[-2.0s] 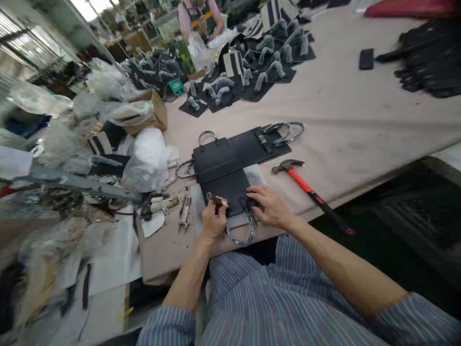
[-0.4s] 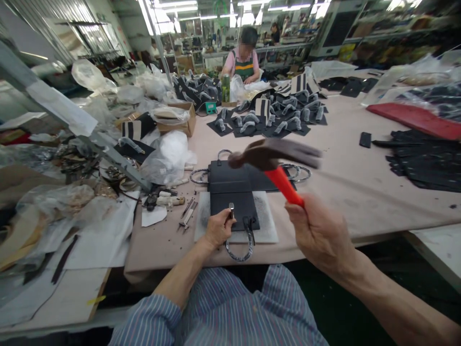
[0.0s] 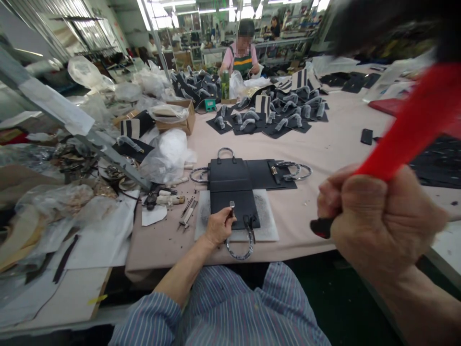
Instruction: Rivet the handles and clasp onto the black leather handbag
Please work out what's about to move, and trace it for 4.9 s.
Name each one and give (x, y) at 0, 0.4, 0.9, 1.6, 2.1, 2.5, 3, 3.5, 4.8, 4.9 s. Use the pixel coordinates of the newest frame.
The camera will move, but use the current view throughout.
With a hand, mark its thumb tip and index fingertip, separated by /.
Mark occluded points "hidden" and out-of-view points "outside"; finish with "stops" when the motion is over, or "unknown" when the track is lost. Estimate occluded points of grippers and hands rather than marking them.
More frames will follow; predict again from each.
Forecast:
red and black claw hammer: (385, 159) (289, 214) (305, 227) (305, 227) (305, 227) (305, 227) (305, 227) (306, 230) (293, 210) (337, 180)
right hand: (320, 196)/(313, 204) (288, 220)/(295, 232) (266, 221)/(265, 209) (246, 227)/(243, 214) (246, 227)/(244, 214) (246, 227)/(244, 214) (246, 227)/(243, 214) (293, 227)/(298, 219) (291, 214)/(301, 224) (310, 205)/(311, 214)

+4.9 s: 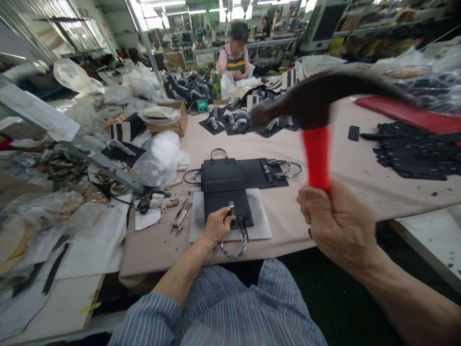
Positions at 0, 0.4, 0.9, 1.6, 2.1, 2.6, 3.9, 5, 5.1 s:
red and black claw hammer: (319, 178) (291, 208) (296, 221) stops
steel punch with taped tip: (231, 209) (231, 208) (231, 210) (179, 203) (166, 220) hidden (161, 227) stops
thin dark metal punch: (179, 210) (179, 210) (179, 210) (179, 210) (179, 210) hidden (221, 209) stops
left hand: (232, 217)/(233, 217) (232, 217)/(233, 217) (233, 218)/(234, 216) (190, 204)/(189, 206) (166, 222)/(166, 225) (184, 207)/(184, 207) (227, 210)/(224, 209) stops
right hand: (295, 202)/(297, 211) (287, 215)/(296, 227) (249, 223)/(247, 213) (241, 225)/(236, 215) stops

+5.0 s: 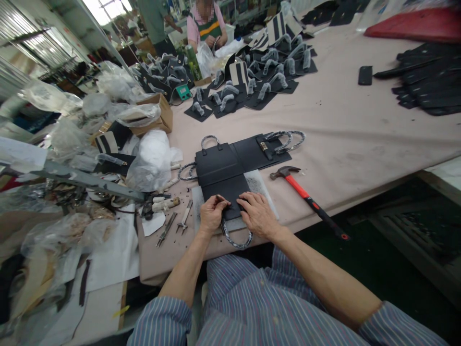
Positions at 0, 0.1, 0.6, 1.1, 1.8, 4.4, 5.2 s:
red and black claw hammer: (304, 195) (304, 195) (304, 195) (304, 195) (271, 190) (302, 203) (302, 203)
thin dark metal punch: (221, 201) (221, 201) (222, 201) (226, 206) (228, 202) (229, 203) (182, 201)
left hand: (225, 201)/(225, 202) (225, 202)/(225, 202) (226, 202)/(225, 202) (228, 207)/(231, 208) (229, 206)/(232, 206) (230, 207)/(233, 204) (189, 204)/(190, 205)
right hand: (243, 212)/(237, 202) (243, 212)/(237, 202) (243, 212)/(237, 201) (280, 194)/(281, 183) (263, 198)/(274, 206) unknown

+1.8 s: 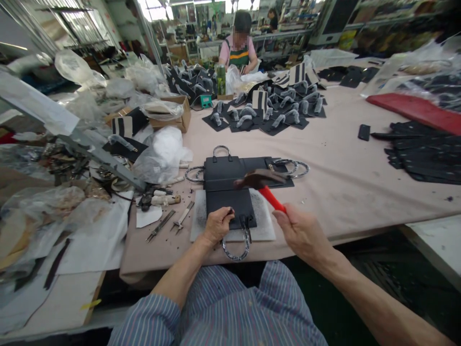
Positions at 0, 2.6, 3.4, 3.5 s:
red and black claw hammer: (281, 209) (302, 228) stops
thin dark metal punch: (231, 211) (232, 213) (186, 199) (182, 206)
left hand: (232, 215)/(234, 216) (233, 217)/(235, 214) (192, 204)/(192, 205) (181, 210)/(180, 210)

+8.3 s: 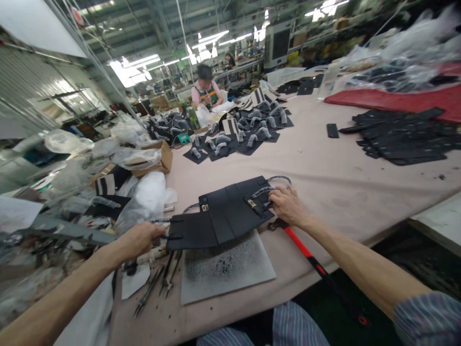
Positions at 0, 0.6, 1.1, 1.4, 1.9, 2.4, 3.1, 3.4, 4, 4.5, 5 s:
black leather bag panel with metal clasp: (218, 219) (214, 227) stops
two-pronged steel punch: (171, 272) (171, 272) (171, 272) (171, 272) (171, 272) (176, 263) (160, 273) (166, 282) (179, 270) (183, 274) (186, 273)
left hand: (152, 239)/(163, 241) (204, 234)/(205, 226) (211, 268)/(213, 254) (213, 271)/(216, 259) (184, 272)/(188, 264) (177, 275)/(172, 277) (165, 278)/(164, 275) (172, 287)/(172, 280) (190, 273)/(190, 265) (193, 276)/(193, 270) (196, 275)/(195, 269)
right hand: (274, 202)/(270, 203) (230, 304)/(211, 285) (219, 307)/(214, 298) (231, 271)/(225, 259) (234, 272)/(228, 260) (234, 272)/(227, 260) (235, 272)/(230, 258) stops

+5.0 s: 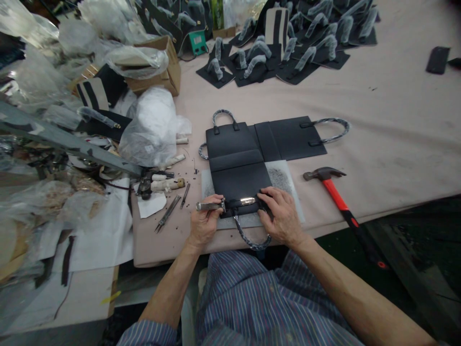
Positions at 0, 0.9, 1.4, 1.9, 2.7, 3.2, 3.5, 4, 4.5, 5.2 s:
red and black claw hammer: (341, 205) (341, 205) (339, 203) (330, 228) hidden hidden (330, 200) (350, 200) stops
black leather bag panel with metal clasp: (236, 166) (236, 166) (236, 166) (236, 166) (236, 166) (236, 166) (236, 166) (236, 166) (238, 166) (248, 164)
two-pronged steel punch: (210, 206) (217, 204) (223, 204) (218, 209) (218, 208) (221, 211) (221, 209) (227, 201) (195, 197) (272, 186)
left hand: (220, 208)/(220, 203) (223, 207)/(225, 204) (225, 205)/(228, 202) (225, 208)/(228, 205) (225, 207)/(228, 204) (226, 206)/(229, 203) (224, 206)/(228, 203) (225, 204)/(228, 198) (195, 192)/(197, 192) (264, 192)/(264, 186)
right hand: (261, 211)/(257, 196) (261, 210)/(257, 197) (326, 199)/(335, 189) (324, 229)/(324, 231) unknown

